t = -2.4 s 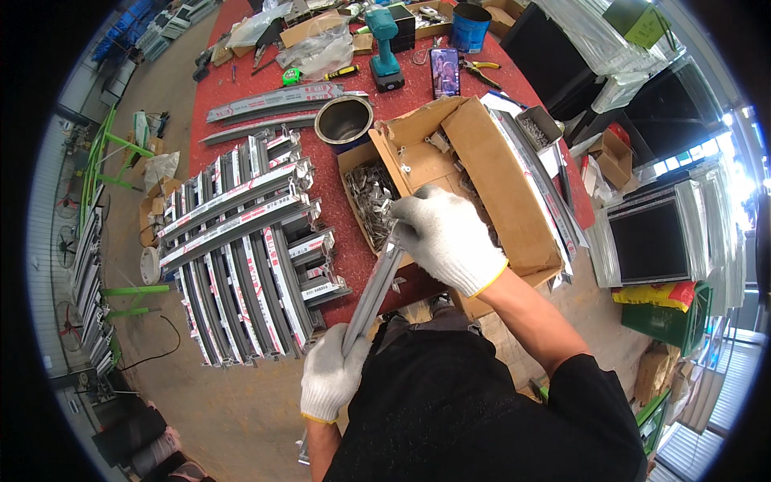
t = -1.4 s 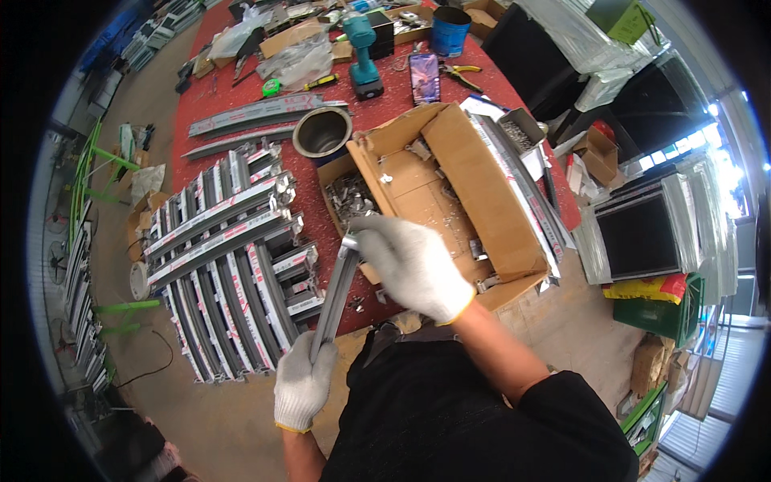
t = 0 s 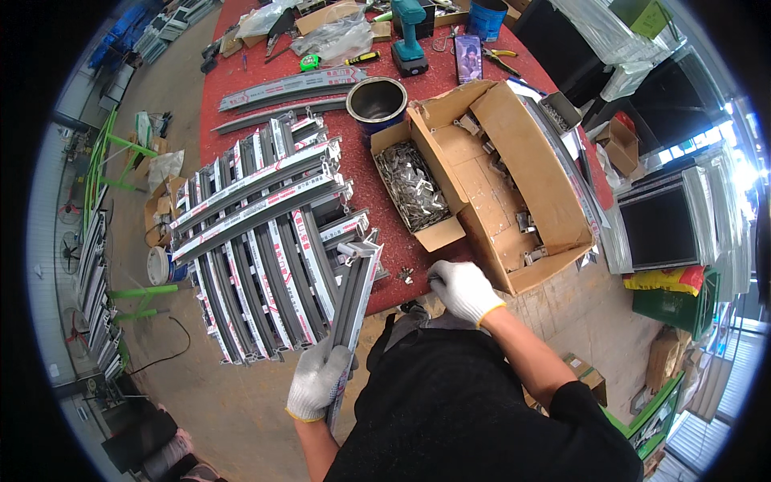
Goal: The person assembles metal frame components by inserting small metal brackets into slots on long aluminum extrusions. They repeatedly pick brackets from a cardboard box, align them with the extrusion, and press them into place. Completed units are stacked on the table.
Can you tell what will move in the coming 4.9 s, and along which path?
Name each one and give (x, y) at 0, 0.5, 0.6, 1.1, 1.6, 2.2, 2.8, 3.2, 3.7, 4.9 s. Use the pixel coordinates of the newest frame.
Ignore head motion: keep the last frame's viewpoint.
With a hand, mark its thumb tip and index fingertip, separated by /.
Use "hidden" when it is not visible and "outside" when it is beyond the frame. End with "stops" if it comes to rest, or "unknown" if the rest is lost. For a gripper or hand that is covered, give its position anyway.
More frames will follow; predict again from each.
grey aluminum extrusion with printed tape: (343, 337) (362, 339) (368, 342) (374, 349) (371, 341) (375, 342) (373, 341) (374, 340) (375, 337) (339, 336)
metal corner bracket: (353, 249) (381, 266) (397, 275) (445, 291) (394, 272) (401, 271) (394, 267) (399, 268) (400, 263) (336, 250)
left hand: (339, 350)/(350, 351) (361, 361)/(363, 362) (367, 364)/(365, 358) (386, 363)/(368, 341) (374, 363)/(367, 360) (377, 365)/(375, 361) (376, 361)/(374, 356) (376, 361)/(372, 356) (380, 360)/(370, 357) (340, 352)/(347, 362)
right hand: (434, 281)/(433, 275) (443, 226)/(431, 227) (442, 230)/(430, 232) (438, 242)/(435, 253) (458, 217)/(441, 203) (458, 219)/(445, 211) (447, 230)/(435, 223) (441, 232)/(430, 224) (437, 233)/(425, 226) (423, 288)/(423, 282)

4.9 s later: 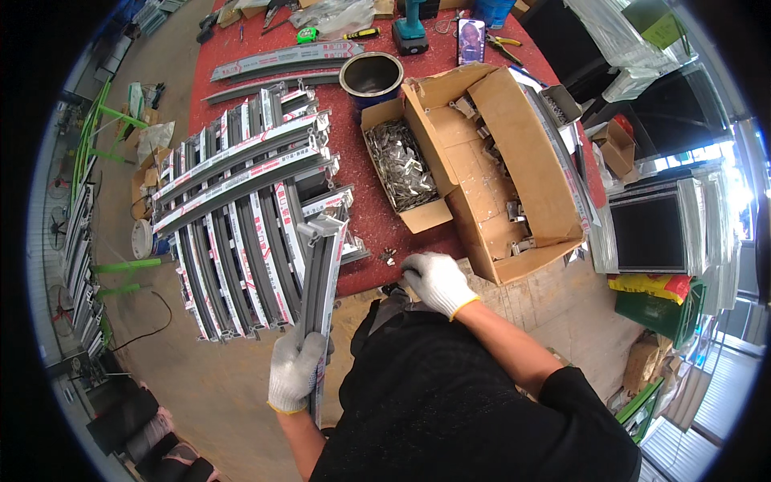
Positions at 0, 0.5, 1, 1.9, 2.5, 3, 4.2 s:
grey aluminum extrusion with printed tape: (316, 316) (314, 322) (320, 321) (347, 327) (345, 326) (346, 327) (275, 281)
metal corner bracket: (318, 227) (315, 240) (330, 238) (363, 249) (376, 254) (368, 250) (364, 206)
left hand: (317, 333)/(324, 343) (313, 339)/(322, 342) (320, 338)/(327, 346) (342, 349)/(347, 353) (341, 348)/(340, 351) (337, 351)/(347, 346) (258, 304)/(253, 286)
right hand: (405, 271)/(405, 265) (387, 260)/(397, 262) (405, 260)/(404, 253) (420, 219)/(408, 211) (423, 232)/(411, 222) (418, 214)/(394, 227) (326, 239)/(318, 246)

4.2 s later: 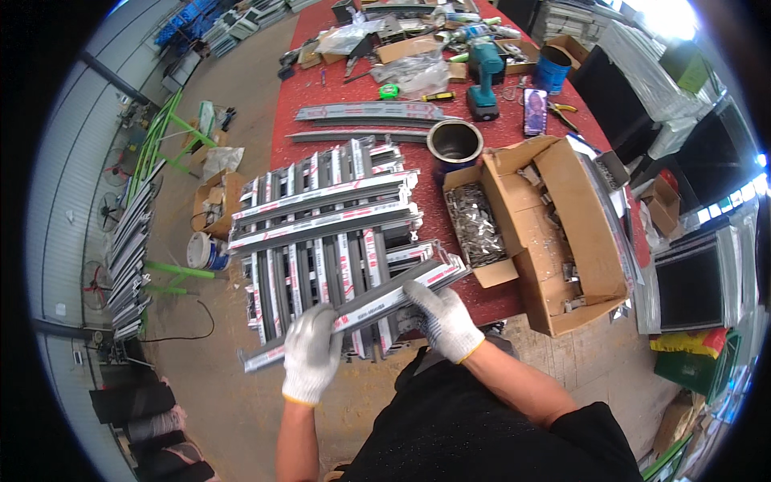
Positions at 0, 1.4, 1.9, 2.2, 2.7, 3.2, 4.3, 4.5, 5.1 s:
grey aluminum extrusion with printed tape: (355, 315) (334, 262) stops
grey aluminum extrusion with printed tape: (358, 135) (355, 145) (362, 131) (365, 107) (338, 211) (400, 359) (442, 345) (447, 345) (449, 349)
metal corner bracket: hidden hidden hidden hidden hidden hidden (540, 242) (532, 235) (518, 240)
left hand: (332, 333)/(331, 316) (281, 336)/(261, 319) (273, 356)/(260, 346) (265, 336)/(250, 329) (315, 307)/(286, 264) (418, 377)/(405, 341) (450, 349)/(459, 357) (456, 348)/(467, 356) (462, 349)/(466, 362)
right hand: (409, 284)/(398, 289) (412, 156)/(411, 150) (394, 125)/(393, 123) (392, 96)/(395, 94) (439, 207)/(439, 203) (474, 323)/(461, 318) (549, 245)/(544, 236) (540, 238)/(537, 224) (528, 242)/(527, 224)

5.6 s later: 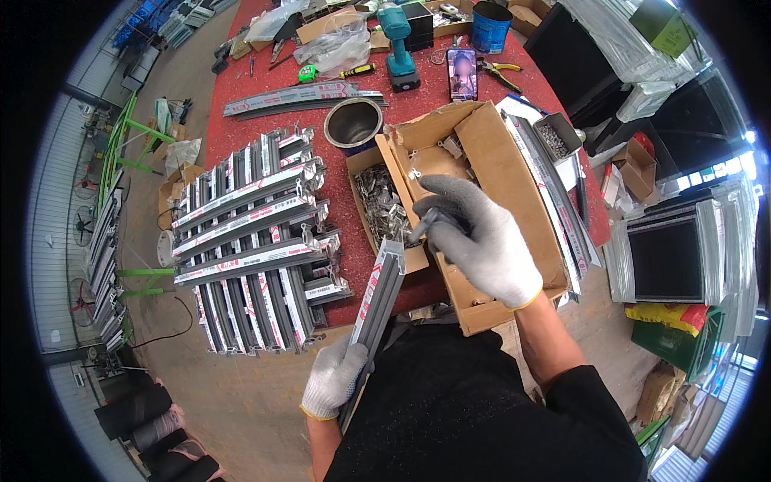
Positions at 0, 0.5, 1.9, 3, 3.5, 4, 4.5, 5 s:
grey aluminum extrusion with printed tape: (366, 334) (367, 335) (327, 318) (308, 344) (320, 335) (338, 337) stops
metal corner bracket: (420, 228) (399, 229) (343, 228) (323, 271) (354, 274) (392, 282) (400, 283) (400, 279)
small metal clip: hidden hidden hidden hidden (390, 212) (383, 237) (381, 247) (372, 252)
left hand: (359, 344)/(365, 354) (363, 349)/(362, 354) (329, 345)/(327, 336) (307, 353)/(301, 343) (320, 348)/(317, 338) (342, 355)/(331, 340) stops
right hand: (434, 221)/(428, 188) (423, 233)/(404, 221) (361, 230)/(347, 216) (386, 202)/(394, 199) (387, 223)/(395, 222) (391, 246)/(390, 237) (387, 253)/(391, 243) (386, 259)/(383, 244)

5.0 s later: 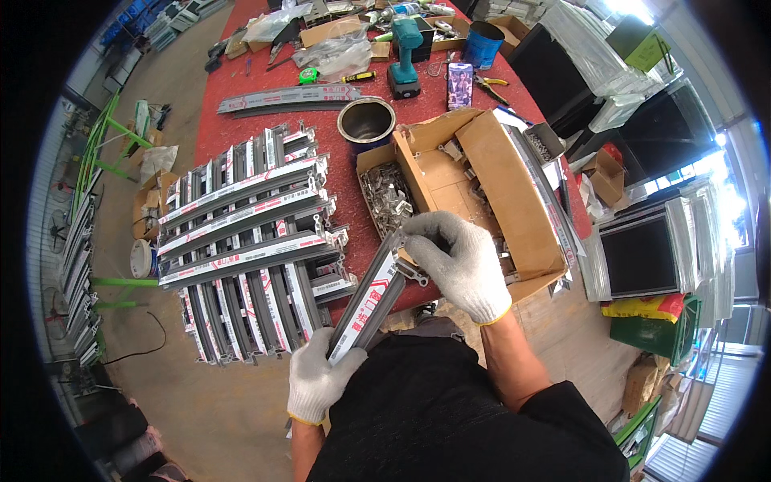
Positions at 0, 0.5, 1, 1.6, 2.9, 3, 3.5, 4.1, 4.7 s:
grey aluminum extrusion with printed tape: (349, 337) (345, 334) (349, 342) (358, 346) (326, 344) (327, 345) (344, 343) (352, 350) (352, 346)
metal corner bracket: (412, 271) (408, 270) (415, 280) (423, 293) (362, 281) (363, 281) (391, 281) (421, 297) (426, 302)
left hand: (360, 352)/(338, 340) (357, 348)/(336, 336) (360, 356)/(338, 339) (369, 366)/(350, 340) (331, 360)/(319, 348) (332, 360)/(320, 348) (349, 360)/(335, 343) (360, 367)/(344, 343) (362, 366)/(339, 341)
right hand: (416, 242)/(409, 229) (415, 243)/(403, 232) (408, 236)/(397, 243) (404, 278)/(399, 261) (387, 301)/(390, 298) (390, 305)/(389, 299) (410, 288)/(400, 281) (423, 254)/(416, 244) (420, 264)/(414, 255)

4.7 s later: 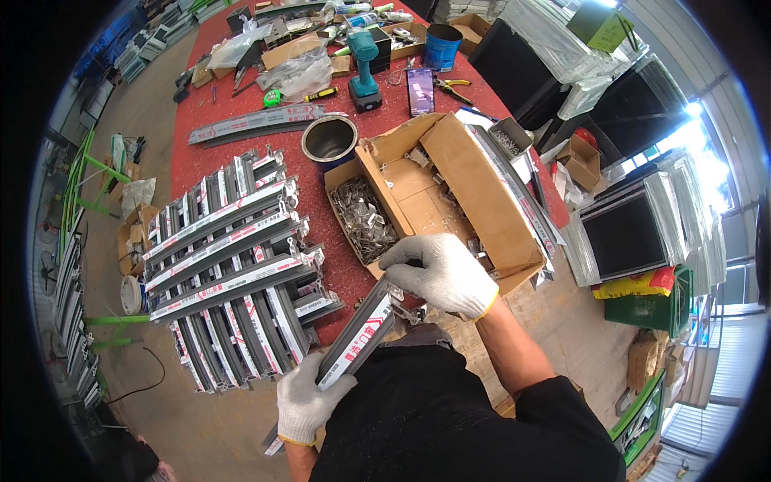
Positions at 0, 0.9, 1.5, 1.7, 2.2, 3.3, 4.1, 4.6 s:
grey aluminum extrusion with printed tape: (340, 361) (305, 342) (186, 308) (220, 333) (265, 367) (341, 368) (337, 360) (336, 364)
metal corner bracket: (407, 311) (350, 269) (80, 190) (75, 279) (148, 386) hidden hidden hidden
left hand: (352, 380)/(327, 358) (306, 364)/(298, 353) (131, 270)/(162, 269) (134, 310)/(163, 297) (242, 383)/(255, 384) (343, 384)/(334, 379) stops
right hand: (393, 275)/(388, 267) (388, 234)/(362, 261) (305, 353)/(299, 326) (300, 372)/(291, 338) (333, 356)/(324, 341) (399, 199)/(397, 187) (416, 204)/(417, 199) (418, 193)/(418, 178)

